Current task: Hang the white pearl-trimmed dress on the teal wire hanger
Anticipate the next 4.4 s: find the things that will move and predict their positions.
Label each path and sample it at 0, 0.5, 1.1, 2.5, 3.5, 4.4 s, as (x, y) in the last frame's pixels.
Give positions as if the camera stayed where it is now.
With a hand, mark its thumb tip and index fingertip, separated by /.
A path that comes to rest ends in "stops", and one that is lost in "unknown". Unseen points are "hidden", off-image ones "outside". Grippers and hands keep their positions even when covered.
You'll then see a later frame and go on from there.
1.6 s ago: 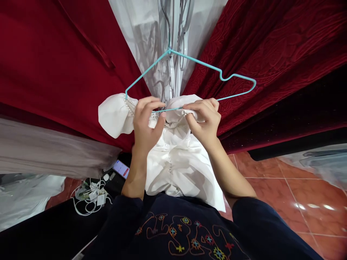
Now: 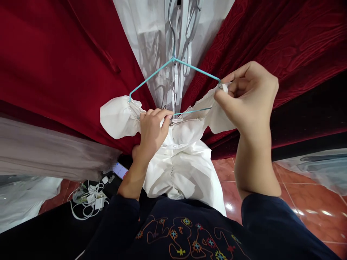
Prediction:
white pearl-trimmed dress: (176, 148) (175, 151) (176, 152) (177, 154) (174, 161) (178, 158)
left hand: (170, 116)/(174, 117) (159, 119)/(165, 115) (96, 100)/(105, 99) (155, 120)/(162, 120) (115, 132)/(106, 124) (173, 118)/(177, 111)
right hand: (217, 92)/(224, 88) (177, 117)/(175, 116) (177, 116)/(172, 115) (248, 80)/(245, 73) (189, 116)/(187, 115) (190, 118)/(188, 116)

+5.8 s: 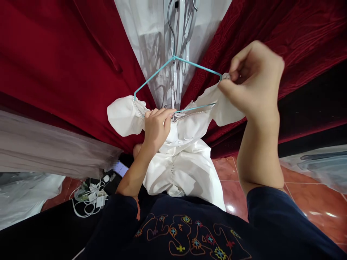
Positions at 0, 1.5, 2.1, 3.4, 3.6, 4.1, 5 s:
left hand: (170, 115)/(178, 113) (129, 126)/(133, 122) (153, 114)/(163, 110) (155, 121)/(161, 113) (119, 128)/(119, 123) (132, 93)/(129, 86) (173, 110)/(176, 113)
right hand: (227, 86)/(234, 76) (174, 110)/(175, 111) (203, 101)/(214, 86) (186, 116)/(180, 112) (185, 114)/(180, 112) (187, 114)/(183, 112) (232, 110)/(231, 105)

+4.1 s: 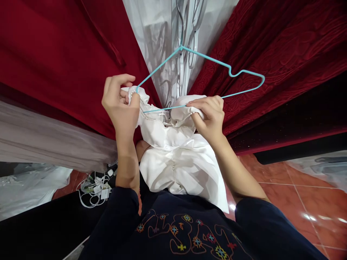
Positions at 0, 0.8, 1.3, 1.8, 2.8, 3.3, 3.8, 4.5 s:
left hand: (134, 88)/(131, 80) (177, 107)/(180, 110) (175, 108)/(179, 112) (177, 108)/(180, 114) (171, 109)/(177, 100) (124, 100)/(133, 89) (110, 128)/(112, 123) (158, 109)/(162, 108)
right hand: (192, 110)/(187, 108) (241, 106)/(241, 101) (265, 69)/(268, 54) unknown

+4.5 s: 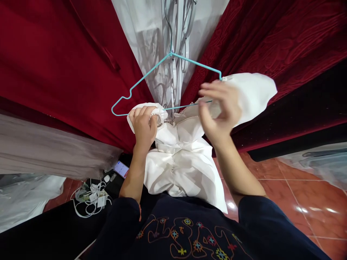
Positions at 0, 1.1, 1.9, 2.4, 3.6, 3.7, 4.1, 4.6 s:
left hand: (153, 112)/(158, 111) (156, 116)/(162, 112) (154, 120)/(161, 112) (105, 127)/(99, 122) (169, 110)/(178, 109) (168, 111)/(177, 109) (167, 113)/(177, 110) (166, 113)/(175, 112)
right hand: (198, 105)/(197, 94) (258, 89)/(251, 85) (188, 112)/(181, 111) (185, 112)/(178, 109) (213, 117)/(210, 114) (230, 108)/(227, 105) (268, 82)/(271, 67) (227, 74)/(226, 66)

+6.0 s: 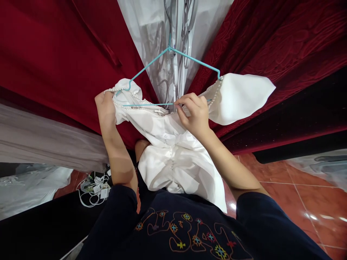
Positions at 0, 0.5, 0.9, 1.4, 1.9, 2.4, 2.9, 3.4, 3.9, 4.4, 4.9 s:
left hand: (110, 96)/(112, 99) (104, 94)/(109, 90) (115, 122)/(119, 114) (159, 109)/(166, 103) (160, 109)/(167, 106) (160, 110)/(167, 107) (158, 111)/(165, 107) (161, 111)/(169, 108) (163, 111)/(171, 106) (160, 119)/(171, 111) (102, 111)/(99, 109)
right hand: (178, 106)/(175, 106) (177, 106)/(174, 106) (173, 105)/(171, 106) (192, 107)/(188, 102) (222, 77)/(215, 75) (227, 82)/(224, 79) (213, 90)/(214, 73) (257, 65)/(245, 62) (247, 113)/(236, 105) (188, 107)/(182, 105) (190, 105)/(185, 104)

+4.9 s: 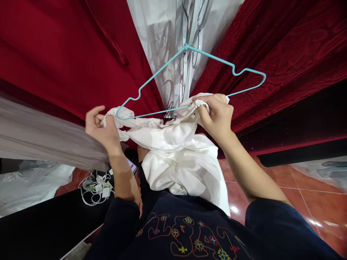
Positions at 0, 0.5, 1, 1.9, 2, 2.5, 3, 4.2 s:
teal wire hanger: (187, 47) (186, 48) (187, 47) (186, 47) (186, 47) (186, 47) (191, 48) (185, 75)
left hand: (108, 110)/(105, 107) (161, 103)/(164, 95) (177, 109)/(186, 109) (174, 109)/(183, 110) (174, 109)/(182, 110) (166, 120)/(174, 113) (123, 168)/(117, 169) (145, 122)/(138, 112)
right hand: (198, 105)/(193, 104) (199, 108)/(193, 106) (221, 119)/(225, 113) (250, 65)/(255, 61) (258, 69)/(259, 65) (188, 111)/(184, 107) (188, 110)/(185, 109) (188, 114)/(185, 111)

